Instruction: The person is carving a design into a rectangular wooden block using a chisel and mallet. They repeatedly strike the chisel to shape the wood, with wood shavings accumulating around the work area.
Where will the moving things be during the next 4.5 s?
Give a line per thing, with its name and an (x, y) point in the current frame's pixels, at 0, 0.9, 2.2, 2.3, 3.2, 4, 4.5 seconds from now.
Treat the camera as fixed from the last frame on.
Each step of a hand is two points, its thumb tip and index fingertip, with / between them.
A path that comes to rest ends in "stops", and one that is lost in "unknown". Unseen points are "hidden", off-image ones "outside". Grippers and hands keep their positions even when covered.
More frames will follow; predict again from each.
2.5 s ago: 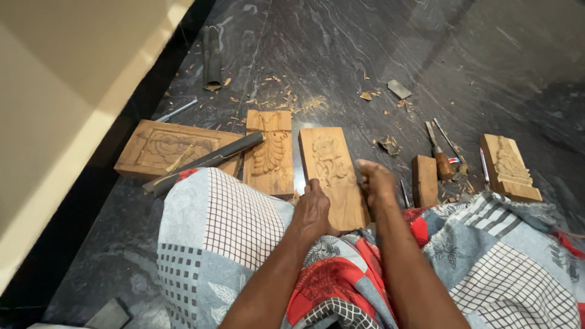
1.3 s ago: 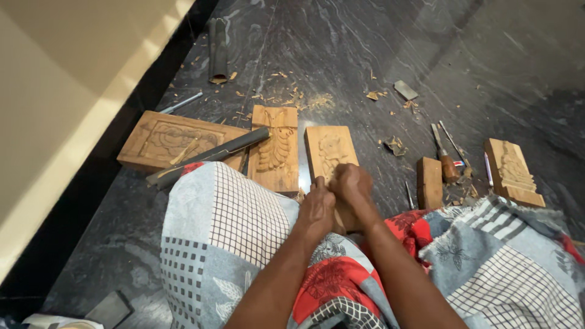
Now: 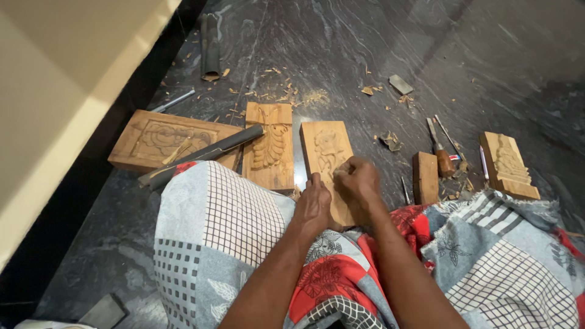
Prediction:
small piece of sandpaper: (342, 169) hidden hidden hidden (374, 163) (335, 167) (380, 159)
left hand: (340, 229)/(323, 193) (330, 203)/(329, 198) (325, 204)/(328, 200) (327, 207)/(328, 198) (339, 230)/(323, 200) (328, 208)/(328, 201) (339, 234)/(326, 208)
right hand: (339, 172)/(342, 173) (329, 165)/(332, 172) (331, 175)/(336, 174) (333, 173)/(337, 173) (373, 158)/(374, 163) (331, 172)/(337, 169) (380, 156)/(382, 162)

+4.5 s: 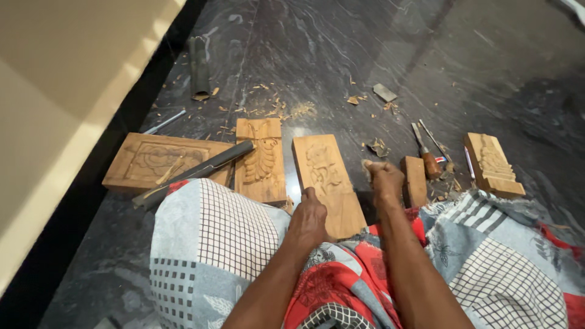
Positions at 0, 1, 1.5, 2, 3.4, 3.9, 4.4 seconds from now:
left hand: (332, 241)/(318, 217) (334, 239)/(317, 214) (324, 228)/(320, 210) (322, 229)/(319, 216) (330, 241)/(319, 208) (331, 238)/(322, 212) (346, 241)/(325, 200)
right hand: (367, 163)/(370, 168) (324, 181)/(327, 184) (320, 181)/(321, 180) (324, 178)/(322, 174) (328, 169)/(328, 172) (328, 172)/(329, 172) (355, 163)/(356, 167)

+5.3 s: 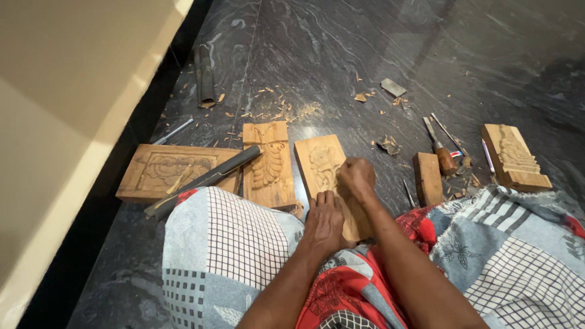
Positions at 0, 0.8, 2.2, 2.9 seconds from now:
small piece of sandpaper: (339, 172) hidden hidden (354, 167)
left hand: (353, 245)/(335, 202) (346, 242)/(337, 218) (349, 243)/(334, 195) (351, 245)/(331, 203)
right hand: (343, 164)/(343, 165) (330, 165)/(334, 169) (333, 175)/(336, 172) (354, 168)/(351, 167)

